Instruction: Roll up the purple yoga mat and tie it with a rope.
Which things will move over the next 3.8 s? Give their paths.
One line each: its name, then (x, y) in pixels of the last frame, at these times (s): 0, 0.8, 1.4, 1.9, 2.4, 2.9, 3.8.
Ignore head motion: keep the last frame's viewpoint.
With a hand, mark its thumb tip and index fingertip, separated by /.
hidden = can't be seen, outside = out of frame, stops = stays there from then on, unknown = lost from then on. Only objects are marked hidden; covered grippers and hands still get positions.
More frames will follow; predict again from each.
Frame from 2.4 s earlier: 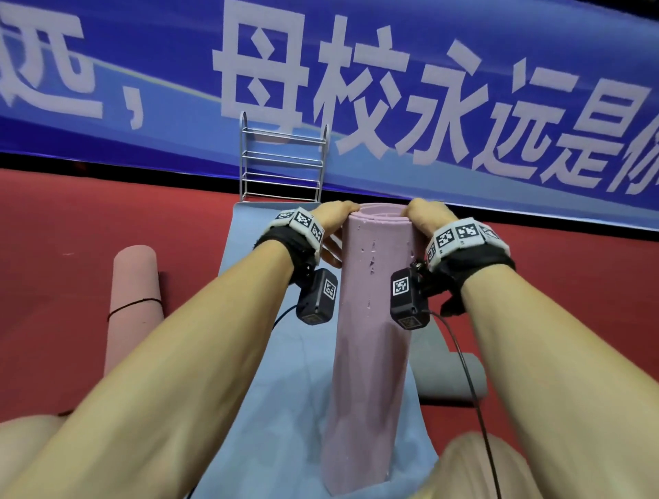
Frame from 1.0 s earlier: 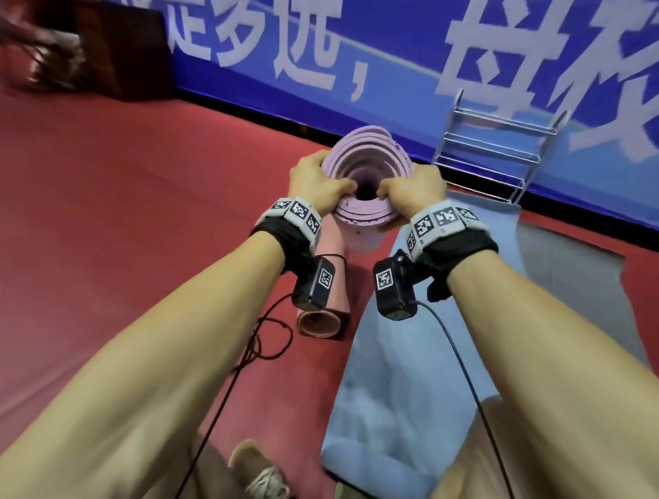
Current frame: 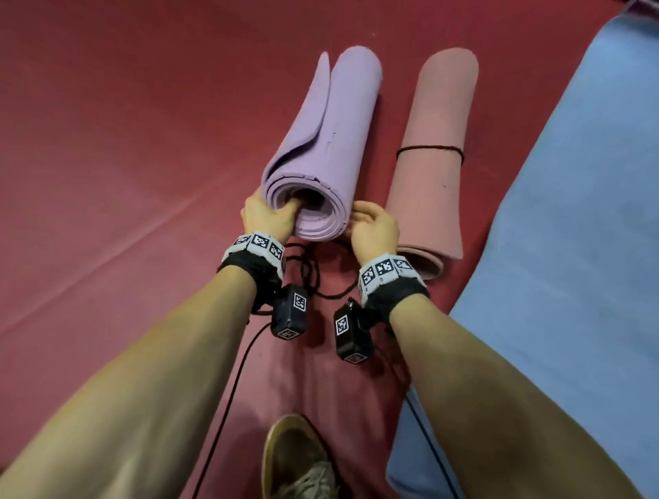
purple yoga mat: (329, 144) (338, 139) (434, 141) (545, 147) (506, 82) (510, 60) outside
black rope loop: (327, 273) (332, 264) (440, 247) (537, 150) (473, 32) outside outside
left hand: (302, 195)/(291, 196) (313, 179)/(297, 172) (410, 109)/(384, 56) (593, 56)/outside outside outside (466, 100)/outside
right hand: (353, 228)/(342, 209) (346, 247)/(343, 244) (491, 105)/(495, 95) outside outside outside outside

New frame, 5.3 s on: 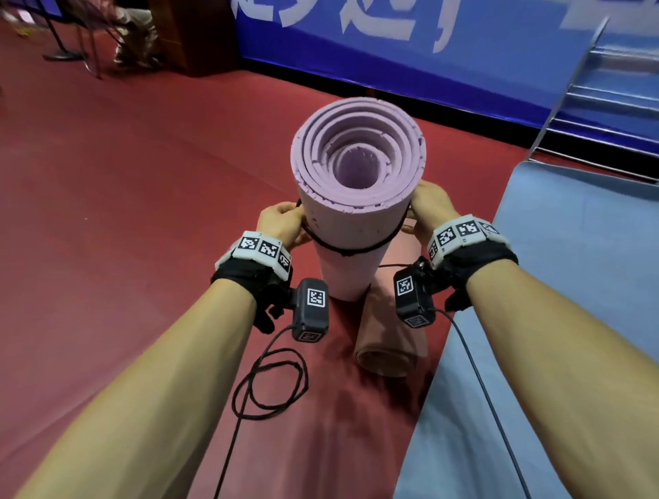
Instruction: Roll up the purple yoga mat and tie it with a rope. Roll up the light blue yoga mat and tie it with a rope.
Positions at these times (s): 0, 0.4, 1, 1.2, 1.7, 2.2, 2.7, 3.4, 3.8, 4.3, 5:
purple yoga mat: (355, 221) (383, 261) (353, 353) (355, 363) (337, 315) (335, 295) (339, 303) stops
black rope loop: (350, 250) (349, 265) (349, 281) (346, 331) (343, 298) (338, 281) stops
light blue yoga mat: (577, 283) (577, 283) (577, 283) (577, 283) (577, 283) (577, 283) (577, 283) (577, 283) (577, 283) outside (656, 490)
left hand: (306, 218)/(311, 218) (303, 257)/(308, 254) (304, 310)/(310, 308) (324, 325)/(316, 337) (340, 306)/(329, 289) (334, 287)/(321, 279) (335, 315)/(318, 323) (542, 378)/(528, 381) outside outside outside

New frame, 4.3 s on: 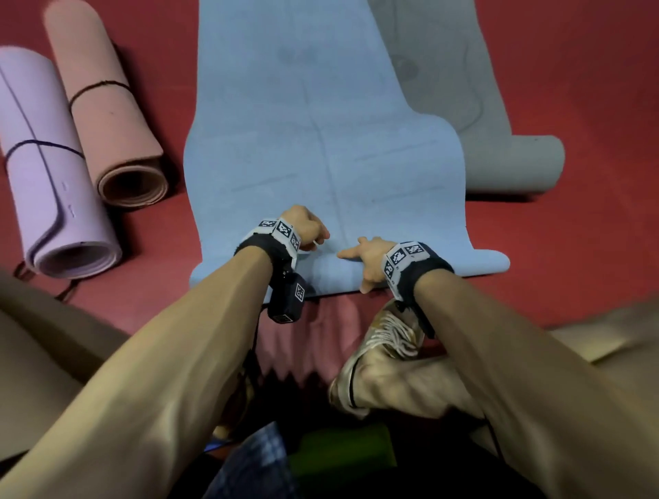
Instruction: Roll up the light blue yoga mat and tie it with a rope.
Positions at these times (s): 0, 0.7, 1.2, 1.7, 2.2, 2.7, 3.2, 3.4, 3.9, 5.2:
light blue yoga mat: (314, 129) (314, 127) (308, 132) (301, 140) (307, 147) stops
left hand: (319, 234)/(325, 239) (316, 268)/(319, 256) (289, 302)/(278, 283) unknown
right hand: (365, 289)/(340, 253) (375, 261)/(351, 246) (337, 278)/(333, 265) (333, 292)/(333, 284) (354, 282)/(346, 269) (364, 292)/(356, 290) (365, 281)/(359, 272) (358, 276)/(358, 270) (367, 288)/(364, 261) (354, 262)/(352, 259)

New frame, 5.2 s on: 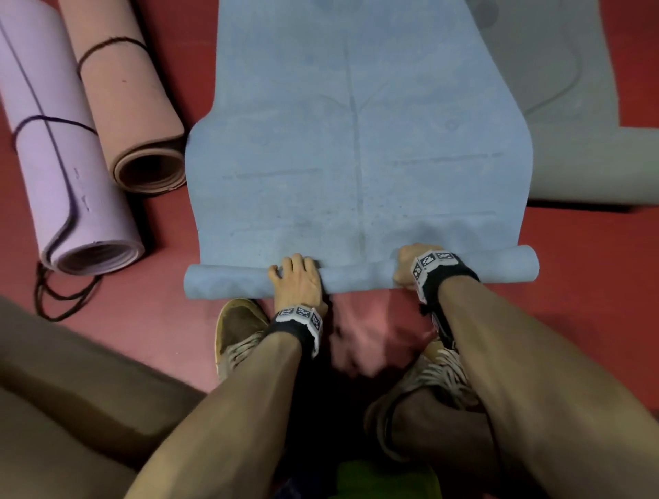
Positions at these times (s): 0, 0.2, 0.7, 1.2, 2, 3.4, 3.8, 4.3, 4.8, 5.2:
light blue yoga mat: (355, 134) (355, 127) (354, 128) (354, 126) (352, 123) (349, 127) (350, 128) (348, 133) (348, 126) (348, 122)
left hand: (311, 289)/(306, 266) (317, 276)/(310, 261) (310, 279)/(307, 264) (313, 278)/(305, 261) (310, 280)/(313, 258) (308, 286)/(307, 263) (308, 274)/(305, 261) (313, 284)/(316, 257) (302, 279)/(310, 259) (312, 284)/(316, 256)
right hand: (402, 271)/(398, 265) (404, 284)/(407, 263) (403, 276)/(407, 257) (406, 292)/(403, 258) (407, 287)/(401, 255) (397, 269)/(394, 260) (397, 280)/(394, 254) (389, 273)/(384, 261) (385, 283)/(384, 265) (387, 280)/(385, 266)

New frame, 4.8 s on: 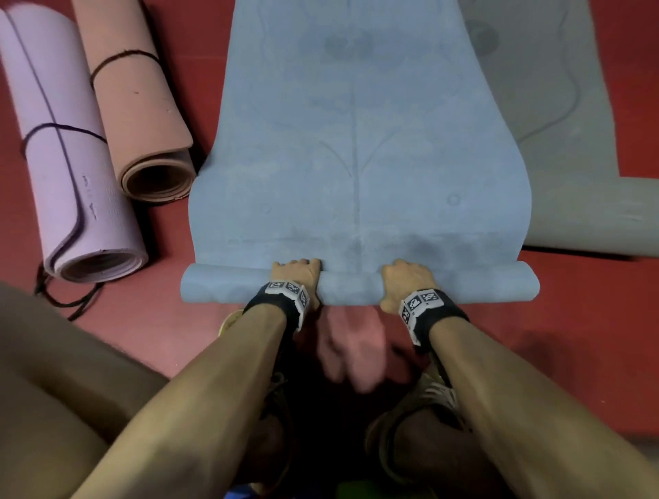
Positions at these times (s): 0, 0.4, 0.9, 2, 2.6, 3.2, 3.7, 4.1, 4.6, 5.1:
left hand: (305, 293)/(313, 273) (315, 297)/(319, 269) (307, 304)/(313, 274) (307, 301)/(315, 268) (306, 306)/(315, 273) (306, 296)/(310, 274) (306, 303)/(314, 271) stops
right hand: (388, 299)/(387, 281) (391, 296)/(388, 282) (392, 292)/(388, 284) (391, 291)/(385, 282) (388, 300)/(384, 284) (387, 314)/(384, 282) (391, 304)/(386, 292) (386, 309)/(381, 280) (386, 308)/(379, 284) (383, 300)/(379, 283)

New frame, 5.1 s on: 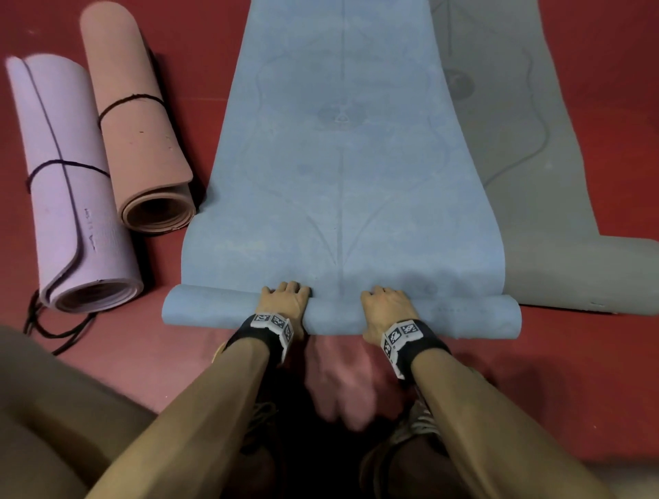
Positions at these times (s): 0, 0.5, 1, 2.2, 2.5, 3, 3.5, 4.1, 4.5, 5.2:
right hand: (375, 327)/(371, 309) (378, 341)/(365, 306) (375, 338)/(368, 320) (368, 348)/(368, 317) (370, 341)/(366, 307) (365, 349)/(363, 319) (365, 337)/(365, 305) (363, 347)/(364, 309) (362, 340)/(363, 309) (366, 340)/(361, 307)

